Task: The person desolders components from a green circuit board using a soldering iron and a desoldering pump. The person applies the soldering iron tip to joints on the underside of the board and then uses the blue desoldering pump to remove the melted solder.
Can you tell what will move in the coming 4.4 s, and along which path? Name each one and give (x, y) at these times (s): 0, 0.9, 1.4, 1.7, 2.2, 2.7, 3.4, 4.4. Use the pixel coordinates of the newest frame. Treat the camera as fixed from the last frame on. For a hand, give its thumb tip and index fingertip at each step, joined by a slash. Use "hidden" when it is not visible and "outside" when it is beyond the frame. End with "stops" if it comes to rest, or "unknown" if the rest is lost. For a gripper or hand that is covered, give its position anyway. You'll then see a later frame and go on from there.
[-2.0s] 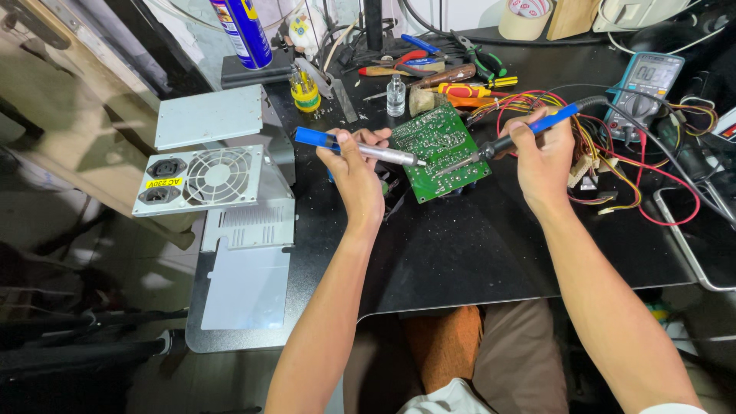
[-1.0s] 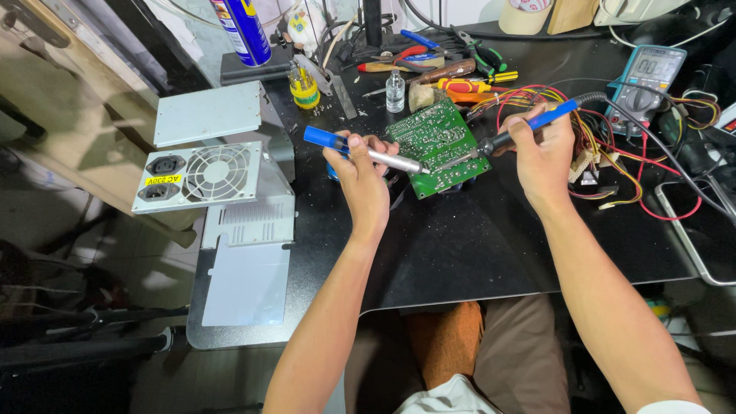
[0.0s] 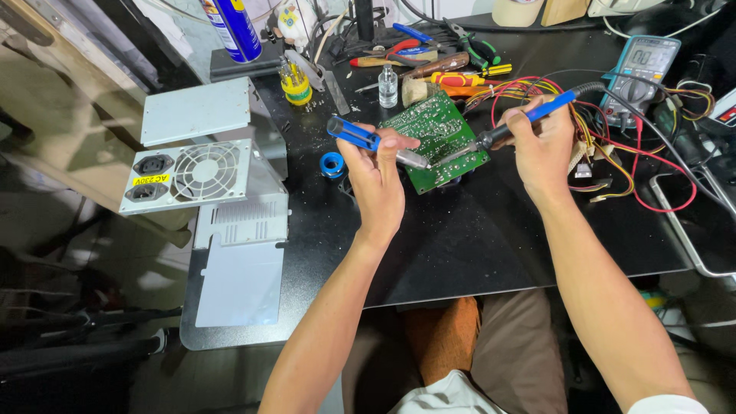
blue-handled soldering iron: (515, 124) (526, 121) (525, 122) (524, 123) (528, 124) (567, 121) (555, 122) (553, 120)
blue and silver desoldering pump: (379, 145) (316, 107) (314, 110) (318, 109) (339, 112) (388, 103) (401, 120) (402, 125)
left hand: (389, 136)/(375, 130) (305, 94)/(328, 109) (307, 104)/(320, 108) (318, 107)/(328, 108) (333, 98)/(331, 89) (380, 90)/(382, 88) (393, 109)/(391, 103) (400, 116)/(392, 108)
right hand: (513, 111)/(527, 111) (540, 105)/(559, 105) (538, 106)/(558, 106) (539, 103)/(559, 105) (544, 104)/(563, 106) (585, 104)/(603, 105) (570, 103)/(587, 103) (570, 102)/(587, 99)

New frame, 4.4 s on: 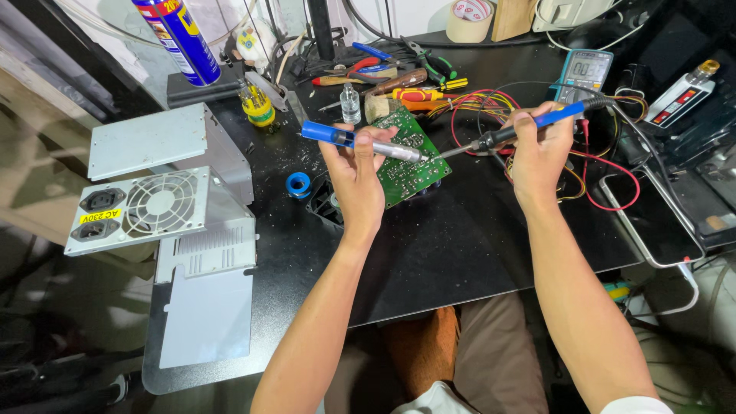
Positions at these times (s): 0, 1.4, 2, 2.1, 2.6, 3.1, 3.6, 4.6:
blue-handled soldering iron: (508, 132) (517, 130) (520, 125) (517, 124) (500, 116) stops
blue and silver desoldering pump: (365, 144) (283, 137) (265, 136) (267, 135) (351, 137) (361, 140) (364, 145) (378, 152)
left hand: (361, 135)/(354, 127) (228, 130)/(277, 125) (252, 128)/(267, 130) (258, 127)/(267, 126) (345, 131)/(348, 118) (358, 135)/(359, 128) (366, 141)/(365, 135) (387, 149)/(382, 142)
right hand: (522, 114)/(537, 112) (535, 113)/(552, 113) (535, 113)/(550, 113) (535, 108)/(550, 110) (510, 95)/(523, 90) (507, 101)/(519, 98) stops

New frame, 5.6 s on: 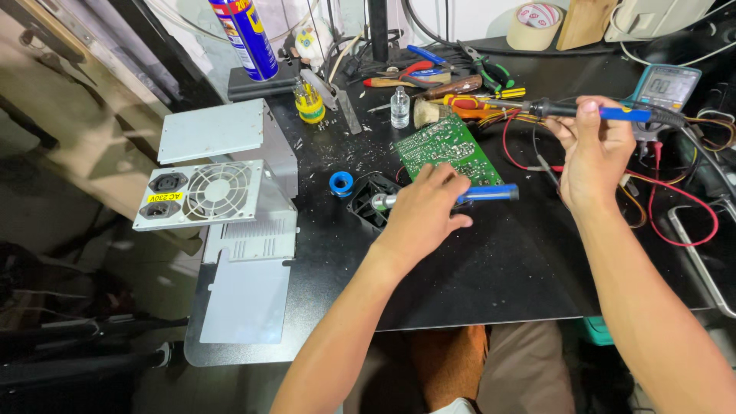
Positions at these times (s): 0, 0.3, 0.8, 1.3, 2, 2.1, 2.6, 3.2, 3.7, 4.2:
blue-handled soldering iron: (563, 109) (567, 110) (556, 122) (548, 130) (545, 132) (546, 132) (545, 133) (550, 131) (541, 137) (529, 147)
blue and silver desoldering pump: (446, 197) (440, 201) (410, 196) (406, 193) (433, 202) (436, 203) (435, 220) (427, 218) (335, 136) (361, 118)
green circuit board: (447, 159) (440, 158) (426, 152) (422, 149) stops
left hand: (468, 223)/(465, 190) (441, 205)/(449, 198) (416, 200)/(425, 195) (419, 203)/(423, 187) (443, 199)/(453, 176) (446, 200)/(453, 178) (445, 221)/(449, 213) (435, 215)/(438, 204) (321, 118)/(334, 111) (312, 96)/(357, 98)
right hand: (590, 104)/(585, 103) (591, 102)/(587, 102) (585, 110)/(571, 113) (571, 117)/(567, 119) (572, 119)/(569, 121) (571, 120)/(567, 122) (571, 121)/(569, 123) (576, 117)/(571, 121) (565, 122)/(561, 125) (551, 130)/(549, 133)

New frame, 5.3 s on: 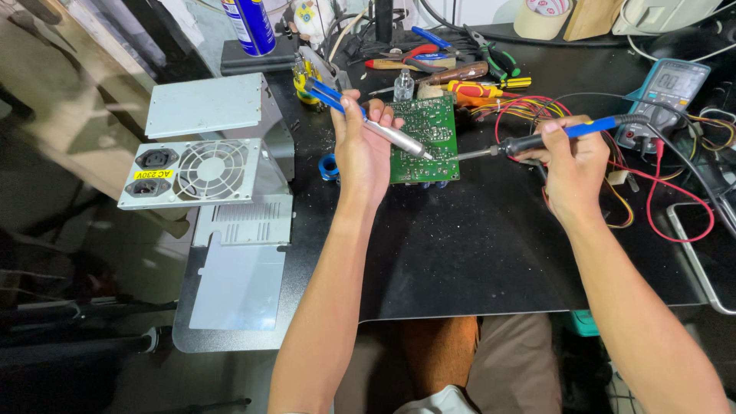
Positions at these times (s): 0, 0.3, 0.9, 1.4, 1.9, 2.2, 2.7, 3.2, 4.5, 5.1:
blue and silver desoldering pump: (368, 122) (367, 123) (375, 123) (376, 123) (382, 129) (385, 134) (397, 135) (363, 125) (413, 148) (434, 149)
left hand: (343, 99)/(359, 93) (348, 102)/(359, 98) (362, 102)/(372, 99) (361, 103)/(371, 100) (362, 109)/(375, 109) (341, 113)/(379, 124) (347, 114)/(393, 126) (344, 110)/(361, 118) (426, 147)/(423, 138) (450, 153)/(446, 146)

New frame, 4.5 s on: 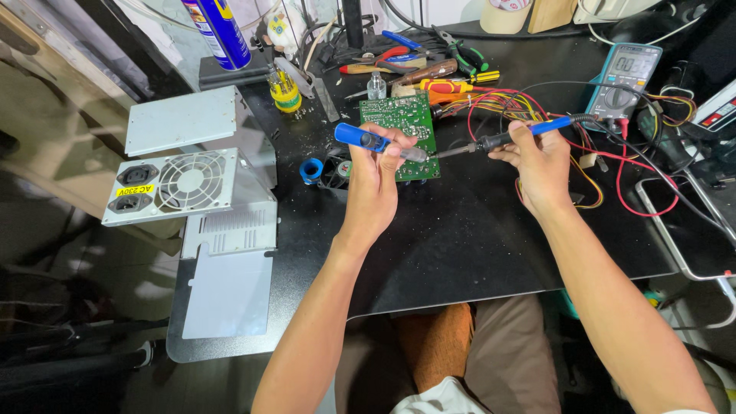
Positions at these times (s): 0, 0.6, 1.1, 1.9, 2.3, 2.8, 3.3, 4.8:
blue-handled soldering iron: (501, 139) (502, 139) (517, 128) (520, 124) (512, 110) (463, 109) (457, 110) (443, 105)
blue and silver desoldering pump: (383, 146) (402, 145) (304, 131) (305, 126) (331, 144) (347, 158) stops
left hand: (394, 144)/(391, 135) (417, 148)/(414, 142) (288, 124)/(308, 113) (305, 126)/(317, 133) (358, 141)/(343, 138) (364, 157)/(358, 138) stops
right hand: (516, 122)/(513, 127) (517, 122)/(511, 125) (541, 113)/(538, 114) (542, 117)/(542, 119) (528, 111)/(529, 102) (431, 131)/(444, 102) (432, 148)/(441, 115) (406, 160)/(430, 115)

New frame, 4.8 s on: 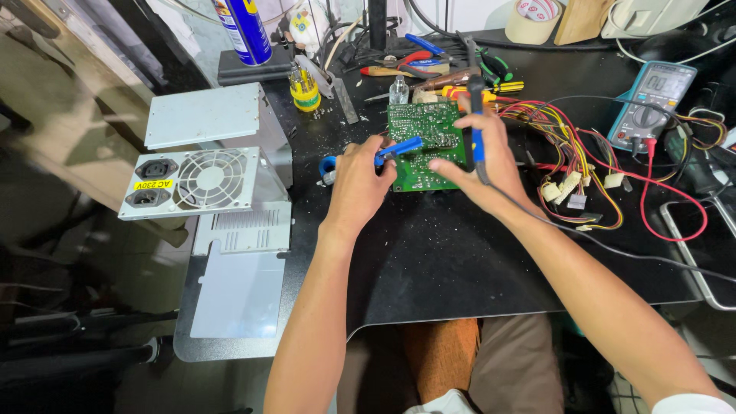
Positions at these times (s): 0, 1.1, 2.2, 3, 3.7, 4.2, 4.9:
blue-handled soldering iron: (476, 113) (532, 128) stops
blue and silver desoldering pump: (377, 158) (347, 110) (317, 107) (317, 111) (307, 105) (312, 106) (306, 103)
left hand: (392, 164)/(389, 143) (333, 93)/(351, 74) (297, 88)/(318, 100) (288, 88)/(319, 94) (299, 95)/(314, 96) (297, 94)/(320, 97) (319, 91)/(319, 88)
right hand: (434, 167)/(461, 123) (551, 119)/(542, 118) (558, 122)/(553, 125) (557, 118)/(550, 121) stops

